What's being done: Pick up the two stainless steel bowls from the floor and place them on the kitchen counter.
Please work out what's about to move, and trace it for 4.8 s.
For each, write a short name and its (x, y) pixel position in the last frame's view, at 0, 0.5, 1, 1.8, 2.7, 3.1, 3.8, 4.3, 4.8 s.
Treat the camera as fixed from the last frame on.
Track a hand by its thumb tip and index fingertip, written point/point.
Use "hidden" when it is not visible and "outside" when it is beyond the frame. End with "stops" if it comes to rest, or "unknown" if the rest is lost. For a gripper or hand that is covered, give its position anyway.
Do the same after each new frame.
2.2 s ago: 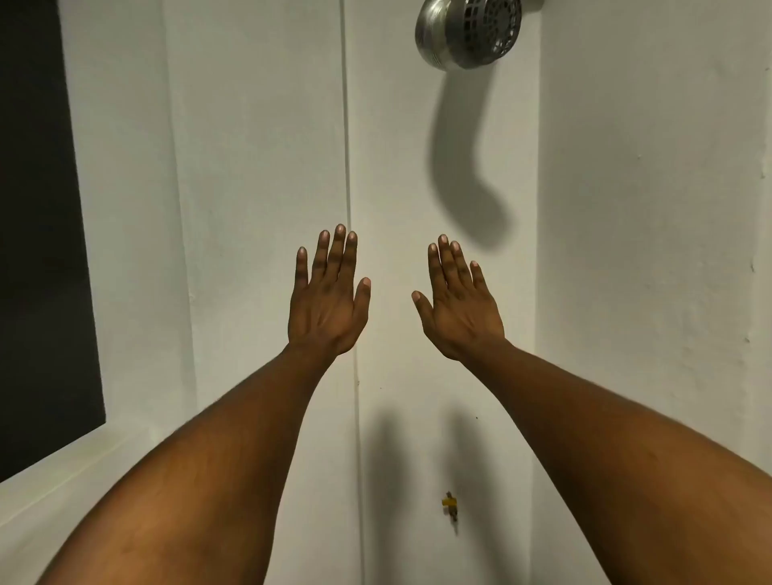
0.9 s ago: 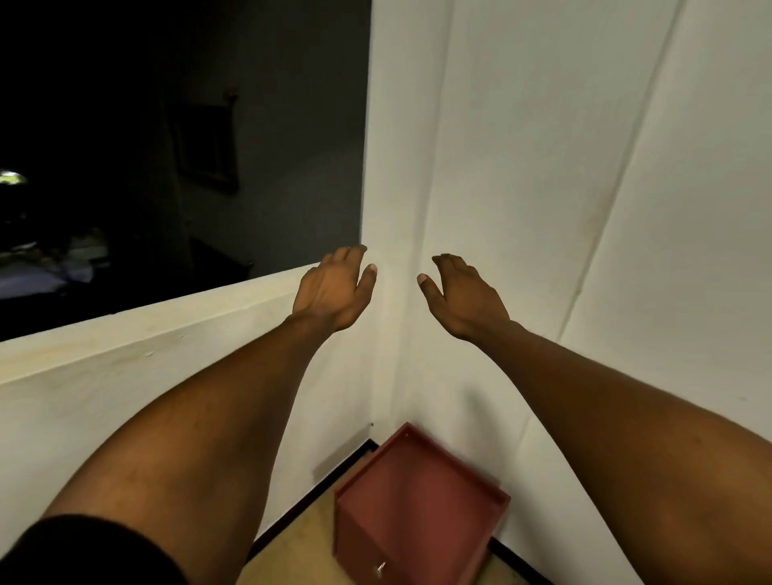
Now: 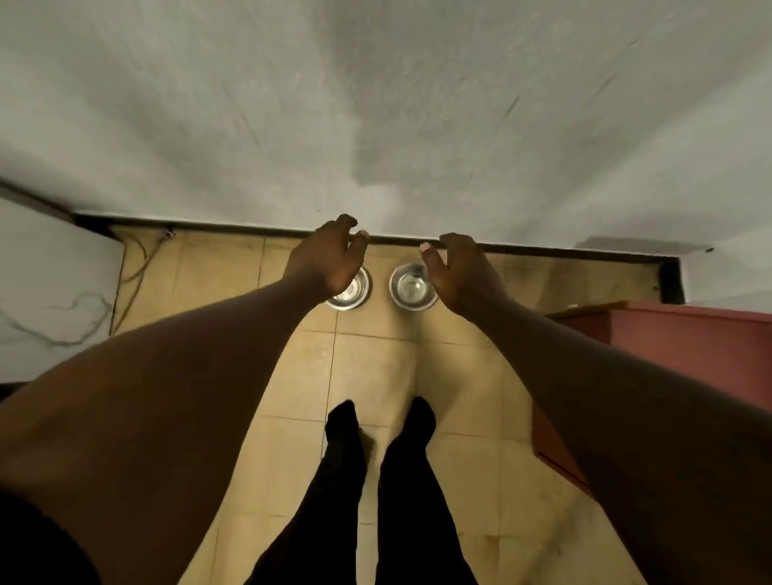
stainless steel bowl: (347, 286) (347, 286) (346, 286) (338, 263) outside hidden hidden hidden hidden
stainless steel bowl: (413, 287) (413, 287) (413, 286) (452, 269) outside hidden hidden hidden hidden
left hand: (365, 230)/(356, 225) (343, 290)/(334, 288) (340, 303)/(333, 302) (311, 289)/(299, 282) outside unknown
right hand: (426, 248)/(442, 245) (403, 296)/(417, 291) (421, 297)/(433, 296) (484, 296)/(485, 285) outside unknown

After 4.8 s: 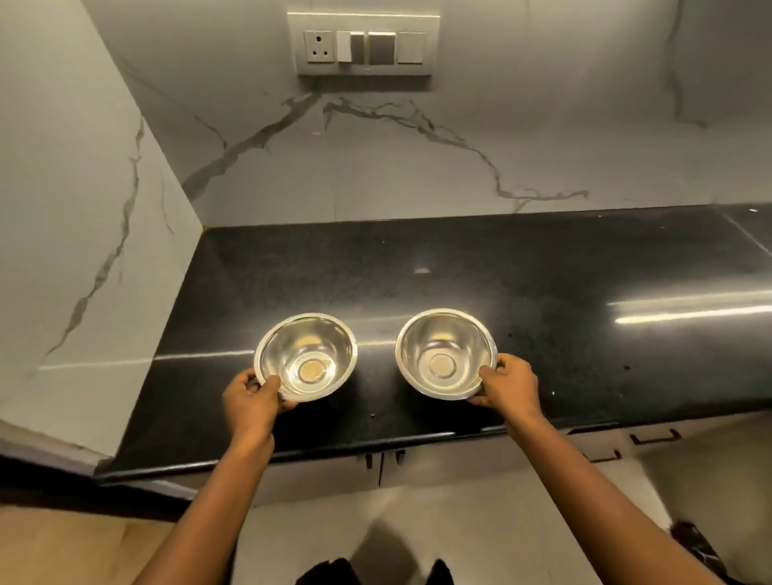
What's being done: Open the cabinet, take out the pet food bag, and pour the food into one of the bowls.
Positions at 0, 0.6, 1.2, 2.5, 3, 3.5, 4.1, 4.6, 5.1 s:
left hand: (275, 384)/(268, 372) (262, 298)/(227, 289) outside unknown
right hand: (487, 378)/(480, 376) (493, 290)/(526, 256) outside outside unknown

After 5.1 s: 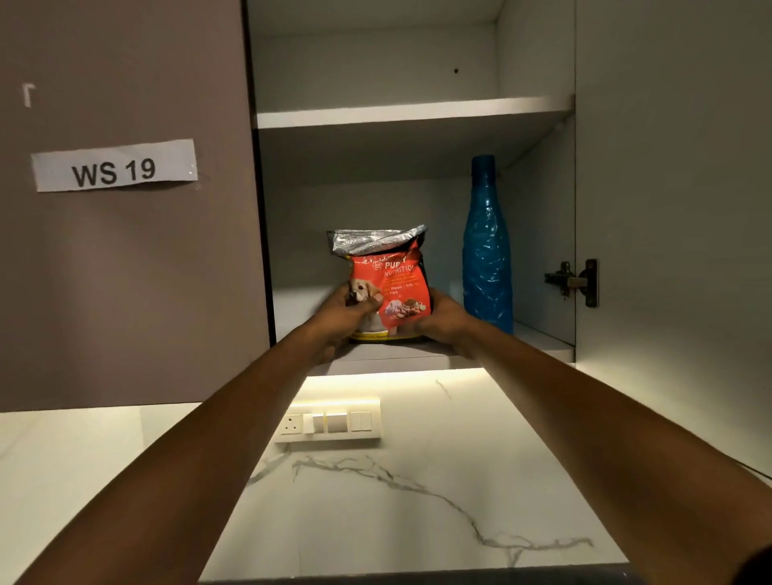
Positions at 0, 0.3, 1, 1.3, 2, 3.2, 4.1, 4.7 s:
red pet food bag: (386, 283) (381, 289) (340, 541) outside outside outside outside outside
left hand: (383, 297)/(376, 287) (365, 303)/(358, 291) outside/(299, 569) outside outside outside outside outside
right hand: (394, 338)/(407, 302) (391, 347)/(410, 300) outside/(358, 579) outside outside outside outside outside

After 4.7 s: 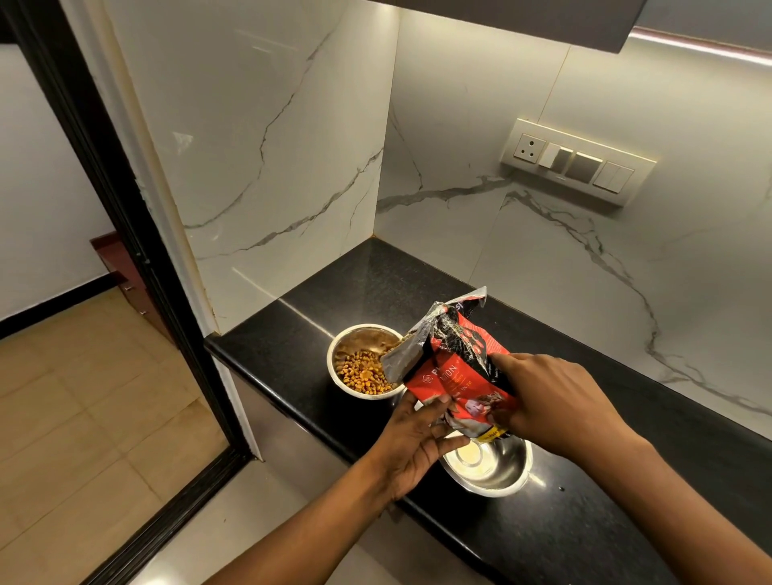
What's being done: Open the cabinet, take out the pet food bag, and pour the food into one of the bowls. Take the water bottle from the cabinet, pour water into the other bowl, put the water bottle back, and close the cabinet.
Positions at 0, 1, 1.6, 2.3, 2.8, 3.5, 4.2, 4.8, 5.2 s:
red pet food bag: (454, 368) (482, 358) (625, 267) outside outside outside outside outside hidden
blue water bottle: outside outside outside outside outside outside outside outside (597, 430)
left hand: (454, 400)/(448, 384) (466, 390)/(460, 351) (659, 278)/(672, 218) outside outside outside outside outside (599, 395)/(593, 379)
right hand: (489, 406)/(486, 356) (495, 429)/(523, 374) (588, 342)/(645, 299) outside outside outside outside outside (578, 491)/(610, 429)

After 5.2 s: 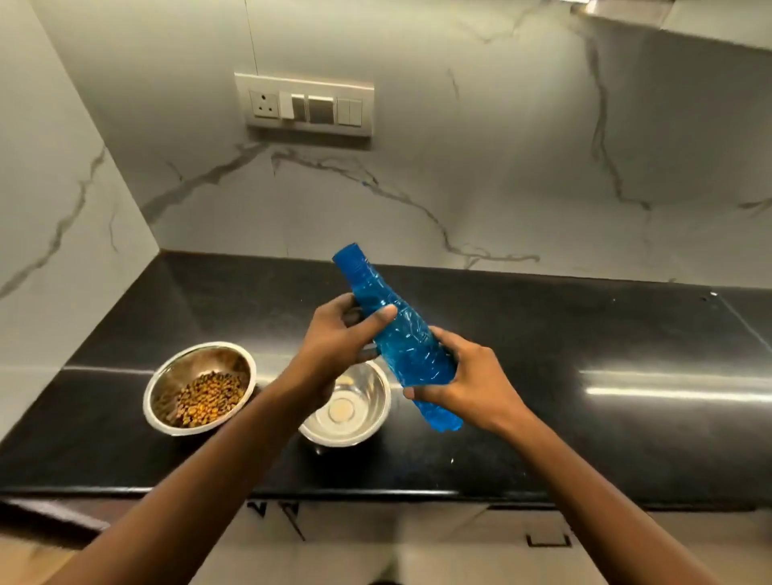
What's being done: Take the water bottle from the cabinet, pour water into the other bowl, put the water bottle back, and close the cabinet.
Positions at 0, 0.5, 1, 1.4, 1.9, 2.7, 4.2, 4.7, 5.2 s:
blue water bottle: (401, 339) (423, 416) (444, 438) (449, 439) (455, 438) (458, 439) (406, 280) outside outside
left hand: (389, 311)/(384, 299) (393, 390)/(393, 388) (406, 410)/(410, 411) (409, 412)/(413, 414) (414, 413)/(416, 413) (415, 413)/(417, 413) (399, 249)/(383, 229) outside outside
right hand: (405, 396)/(413, 332) (440, 463)/(432, 398) (460, 478)/(449, 421) (465, 479)/(454, 423) (472, 479)/(460, 426) (474, 478)/(460, 417) (407, 341)/(419, 270) (475, 14)/outside outside

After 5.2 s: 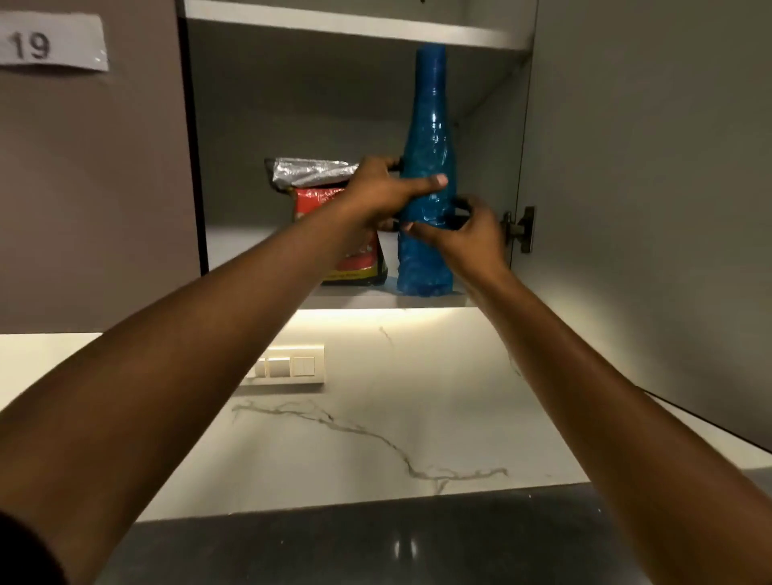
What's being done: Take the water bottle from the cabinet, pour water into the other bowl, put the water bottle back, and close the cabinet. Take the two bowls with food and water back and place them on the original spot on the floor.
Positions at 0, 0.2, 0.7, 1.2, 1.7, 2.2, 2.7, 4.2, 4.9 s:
brown cabinet door with paper sheet: (651, 187) (651, 187) (651, 187) (651, 187) (651, 187) outside (528, 26) (404, 168) (343, 294)
blue water bottle: (427, 176) (433, 189) (430, 197) (432, 191) (432, 191) (432, 191) hidden hidden hidden
left hand: (447, 180)/(420, 168) (450, 185)/(424, 173) (446, 191)/(423, 184) (555, 148)/(509, 100) unknown
right hand: (408, 222)/(445, 195) (413, 226)/(443, 204) (410, 234)/(445, 209) (457, 266)/(491, 231) outside/(748, 506) outside outside/(530, 467) (261, 409)/(282, 325) outside

